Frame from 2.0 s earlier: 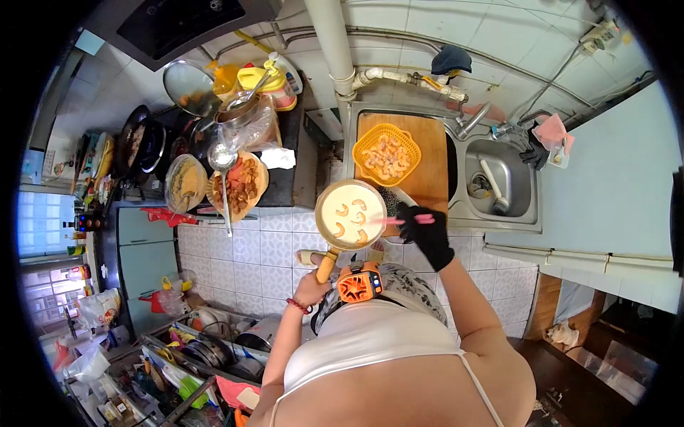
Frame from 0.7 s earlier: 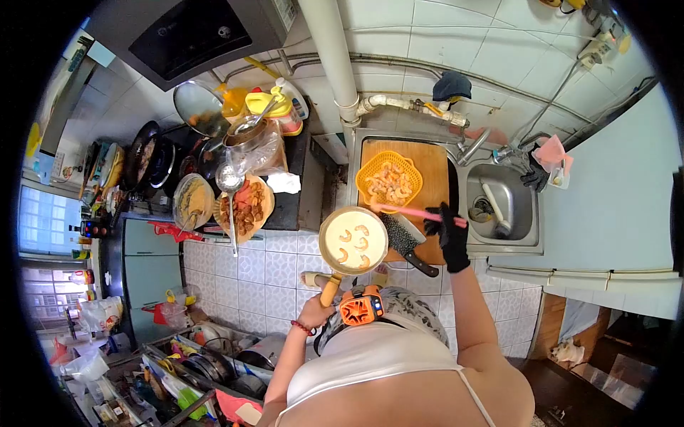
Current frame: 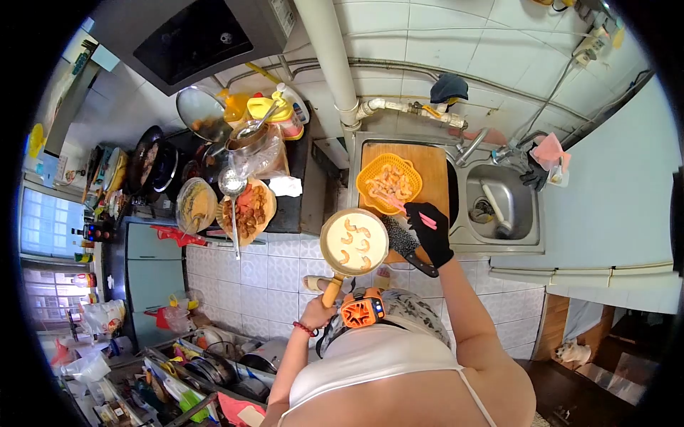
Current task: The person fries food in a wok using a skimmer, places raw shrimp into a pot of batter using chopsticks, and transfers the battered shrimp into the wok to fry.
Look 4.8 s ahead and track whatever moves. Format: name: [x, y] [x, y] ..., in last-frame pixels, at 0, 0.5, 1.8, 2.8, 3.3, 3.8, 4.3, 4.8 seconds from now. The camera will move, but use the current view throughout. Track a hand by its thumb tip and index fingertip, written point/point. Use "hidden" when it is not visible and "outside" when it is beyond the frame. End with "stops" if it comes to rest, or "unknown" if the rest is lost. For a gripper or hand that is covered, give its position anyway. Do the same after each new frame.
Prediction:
small saucepan with wooden handle: [354, 242] [354, 242] [354, 242] [354, 242] [354, 242] [354, 243] [344, 248] [260, 272]
pair of pink chopsticks: [407, 209] [390, 209] [361, 255] [393, 196] [403, 179] [428, 185] [385, 233] [258, 217]
peeled shrimp: hidden hidden [332, 242] [128, 226] stops
peeled shrimp: hidden hidden hidden hidden hidden [384, 168] [358, 245] [275, 226]
left hand: [336, 308]/[332, 305] [336, 308]/[331, 305] [335, 307]/[331, 302] [335, 307]/[330, 306] [335, 308]/[330, 307] [335, 308]/[330, 308] [329, 316]/[326, 313] [280, 348]/[280, 344]
right hand: [408, 217]/[407, 210] [391, 214]/[388, 209] [363, 258]/[360, 255] [390, 197]/[388, 195] [402, 170]/[397, 175] [453, 186]/[439, 183] [385, 224]/[385, 228] [261, 196]/[263, 208]

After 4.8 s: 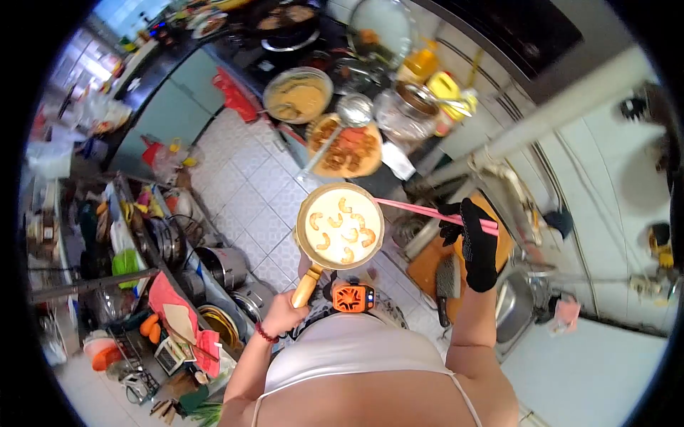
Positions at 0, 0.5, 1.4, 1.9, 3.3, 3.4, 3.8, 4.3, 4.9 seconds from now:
small saucepan with wooden handle: [340, 226] [196, 148] [232, 68] [243, 67] stops
pair of pink chopsticks: [437, 213] [223, 134] [247, 61] [258, 58] [256, 56] [254, 56] [253, 57] [255, 54] [241, 56]
left hand: [307, 309]/[306, 304] [187, 235]/[184, 235] [192, 111]/[192, 112] [201, 103]/[202, 105] [201, 100]/[201, 102] stops
right hand: [463, 207]/[446, 211] [240, 119]/[233, 131] [253, 57]/[250, 67] [262, 54]/[260, 60] [259, 49]/[258, 58] [257, 49]/[257, 57] [253, 52]/[256, 54] [255, 51]/[256, 52] [238, 65]/[238, 57]

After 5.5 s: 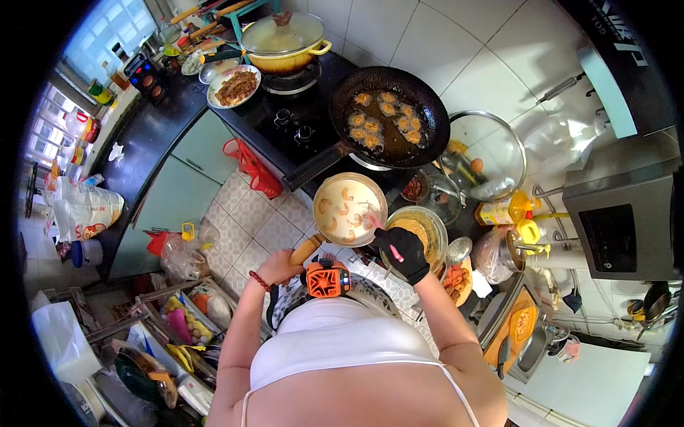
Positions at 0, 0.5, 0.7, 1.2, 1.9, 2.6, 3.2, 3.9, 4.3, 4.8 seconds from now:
pair of pink chopsticks: [385, 238] [387, 221] [388, 220] [414, 216] [401, 218] [387, 224] [398, 223] [399, 226] [399, 227] [405, 226]
right hand: [379, 242]/[379, 236] [383, 222]/[380, 216] [384, 219]/[382, 215] [426, 212]/[415, 213] [418, 213]/[403, 216] [381, 225]/[383, 226] [399, 219]/[396, 224] [402, 221]/[397, 225] [402, 222]/[398, 225] [409, 219]/[401, 223]

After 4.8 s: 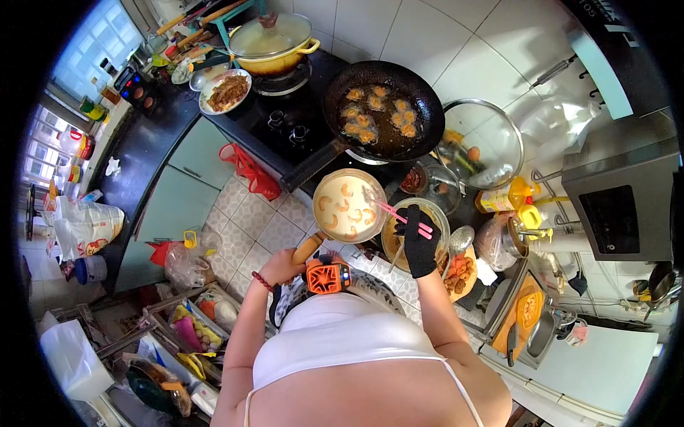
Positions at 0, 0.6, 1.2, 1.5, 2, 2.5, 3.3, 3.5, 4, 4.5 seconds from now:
pair of pink chopsticks: [405, 219] [410, 218] [444, 165] [422, 133] [440, 137] [406, 223] [360, 225] [354, 227] [398, 213] [392, 203]
peeled shrimp: [369, 194] [375, 197] [397, 140] [387, 129] stops
right hand: [409, 212]/[401, 216] [420, 213]/[410, 215] [472, 169]/[467, 163] [433, 128]/[431, 127] [454, 135]/[446, 135] [423, 223]/[412, 227] [362, 238]/[358, 228] [352, 235]/[350, 225] [408, 213]/[402, 210] [404, 201]/[399, 204]

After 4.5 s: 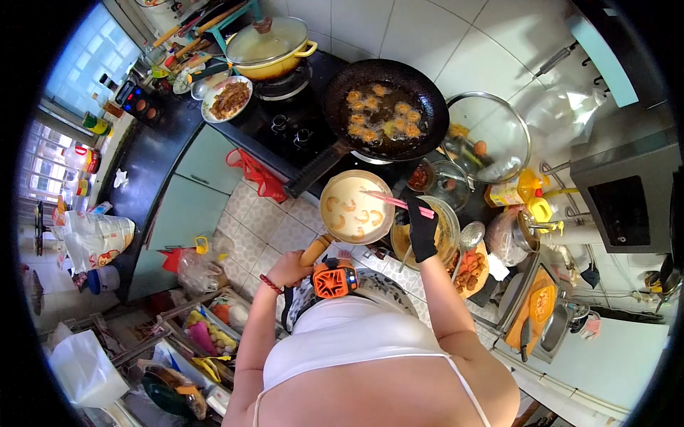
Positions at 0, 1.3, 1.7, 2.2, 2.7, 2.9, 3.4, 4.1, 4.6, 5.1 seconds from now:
pair of pink chopsticks: [399, 203] [407, 218] [404, 219] [405, 223] [409, 220] [410, 219] [406, 222] [408, 220] [409, 221] [451, 193]
peeled shrimp: [363, 192] [377, 195] [372, 201] [376, 202] [377, 203] [380, 201] [369, 207] [380, 200] [381, 203] [394, 177]
right hand: [411, 201]/[406, 204] [413, 215]/[407, 221] [411, 216]/[407, 223] [407, 219]/[405, 224] [414, 215]/[409, 225] [415, 214]/[411, 225] [414, 215]/[409, 225] [410, 217]/[408, 222] [411, 216]/[407, 219] [474, 192]/[473, 186]

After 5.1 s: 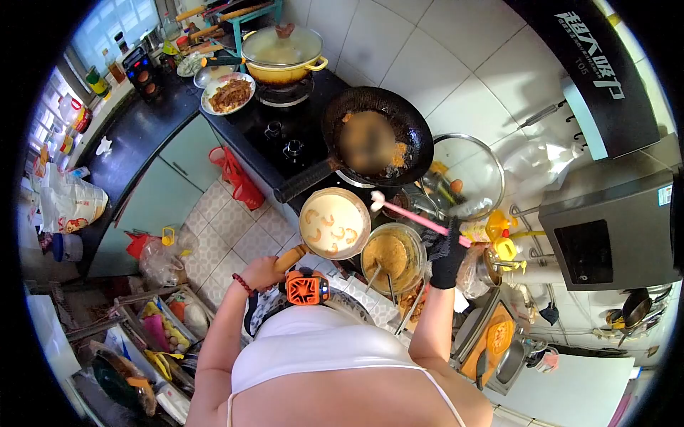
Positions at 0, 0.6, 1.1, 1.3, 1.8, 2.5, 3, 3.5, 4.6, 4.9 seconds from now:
pair of pink chopsticks: [426, 222] [410, 129] [425, 123] [447, 163] [354, 257] [381, 230] [372, 222] [355, 239] [379, 245] [380, 246]
peeled shrimp: [377, 200] [379, 132] [369, 138] [369, 138] hidden hidden hidden hidden hidden hidden
peeled shrimp: hidden hidden hidden hidden [332, 222] [335, 212] [334, 215] [329, 223] [359, 218] [363, 216]
right hand: [448, 223]/[448, 218] [416, 119]/[416, 134] [434, 115]/[430, 120] [467, 166]/[459, 165] [356, 266]/[353, 256] [395, 233]/[388, 230] [382, 218]/[375, 220] [356, 237]/[353, 235] [383, 243]/[378, 242] [379, 244]/[379, 251]

